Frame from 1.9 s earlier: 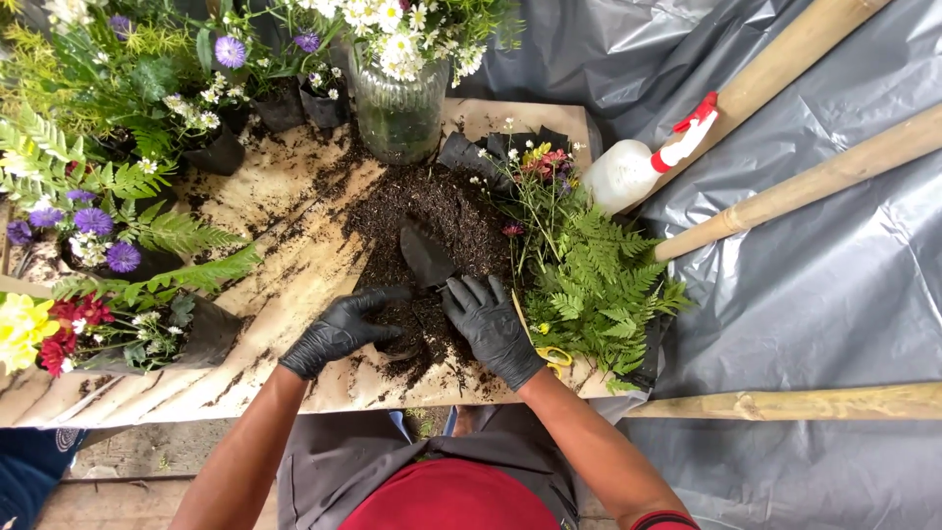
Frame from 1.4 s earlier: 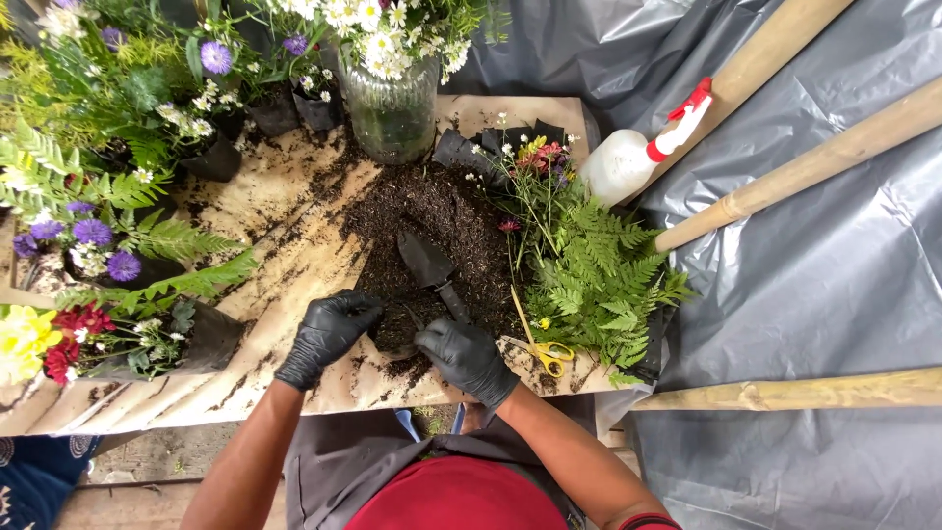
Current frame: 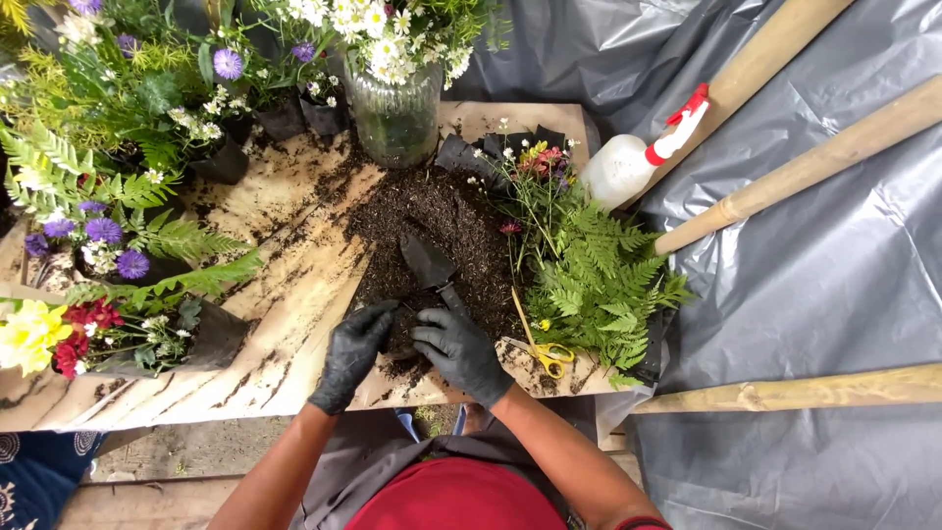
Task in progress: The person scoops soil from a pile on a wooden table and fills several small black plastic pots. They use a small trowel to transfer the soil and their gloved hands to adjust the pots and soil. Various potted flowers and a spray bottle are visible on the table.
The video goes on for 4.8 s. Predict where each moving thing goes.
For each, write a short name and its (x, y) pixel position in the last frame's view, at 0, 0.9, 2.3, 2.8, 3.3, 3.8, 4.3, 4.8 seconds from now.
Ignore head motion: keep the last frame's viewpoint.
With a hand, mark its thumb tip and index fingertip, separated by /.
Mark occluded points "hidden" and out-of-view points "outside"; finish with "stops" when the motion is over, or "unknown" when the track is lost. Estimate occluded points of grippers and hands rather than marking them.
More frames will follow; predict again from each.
small dark garden trowel: (437, 278) (438, 278) (470, 269) (464, 285) (447, 293) (450, 266) (439, 293) (437, 292)
left hand: (398, 313)/(397, 303) (396, 276)/(390, 259) (401, 243)/(396, 236) (394, 266)/(398, 262) (384, 261)/(405, 271) (398, 280)/(398, 275) (412, 329)/(408, 283) (371, 305)/(399, 289)
right hand: (418, 343)/(411, 323) (457, 322)/(452, 281) (502, 258)/(500, 265) (498, 265)/(494, 268) (476, 286)/(472, 281) (470, 302)/(465, 275) (467, 325)/(446, 307) (387, 372)/(399, 304)

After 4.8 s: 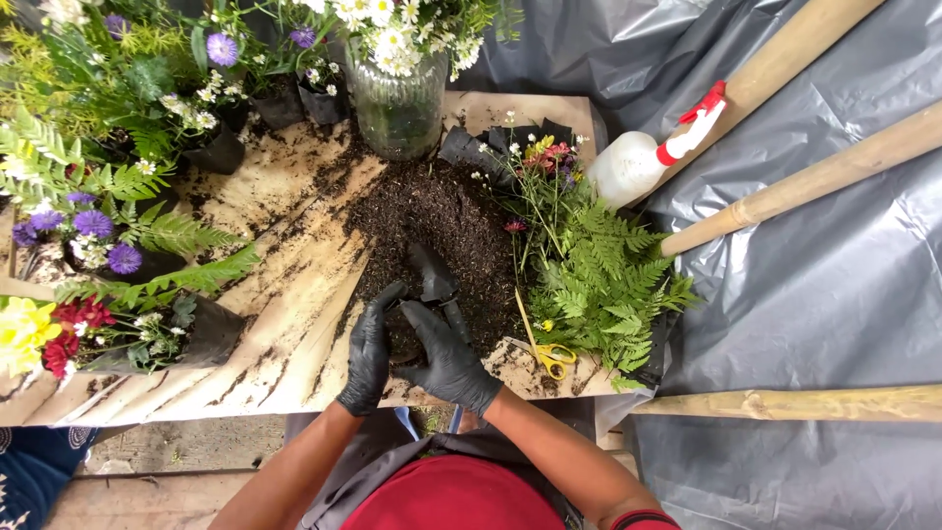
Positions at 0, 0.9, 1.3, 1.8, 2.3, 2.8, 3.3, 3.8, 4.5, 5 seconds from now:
small dark garden trowel: (440, 290) (440, 290) (440, 290) (440, 290) (440, 290) (450, 271) (469, 275) (465, 269) (478, 282) (460, 305)
left hand: (371, 304)/(401, 287) (389, 305)/(386, 298) (390, 308)/(386, 304) (367, 308)/(390, 289) (338, 276)/(366, 267) (367, 251)/(388, 255) (381, 239)/(400, 245) (385, 224)/(383, 234) (389, 219)/(387, 226) (376, 260)/(396, 267)
right hand: (387, 372)/(401, 302) (417, 337)/(419, 339) (420, 340)/(422, 335) (408, 354)/(406, 305) (452, 330)/(466, 296) (472, 314)/(476, 284) (485, 289)/(494, 279) (474, 283)/(485, 268) (512, 280)/(509, 282) (498, 296)/(496, 296)

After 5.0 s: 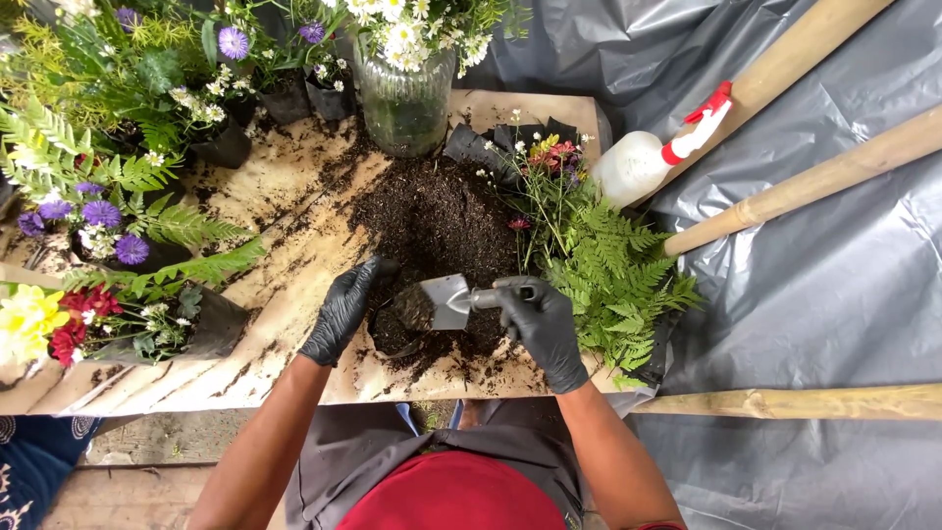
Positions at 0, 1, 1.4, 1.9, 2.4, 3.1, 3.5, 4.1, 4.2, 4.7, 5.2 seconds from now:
small dark garden trowel: (464, 300) (443, 278) stops
left hand: (381, 255)/(400, 262) (413, 314)/(411, 282) (401, 302)/(402, 289) (384, 292)/(395, 290) (387, 313)/(382, 306) (379, 305)/(378, 298) (380, 295)/(397, 282) (361, 293)/(349, 272) stops
right hand: (501, 291)/(499, 292) (463, 320)/(448, 305) (428, 345)/(417, 308) (388, 373)/(381, 315) (417, 346)/(412, 336) (411, 355)/(418, 300) (418, 348)/(414, 298) (495, 410)/(495, 401) (492, 419)/(490, 407) (474, 420)/(474, 408) (552, 266)/(557, 263)

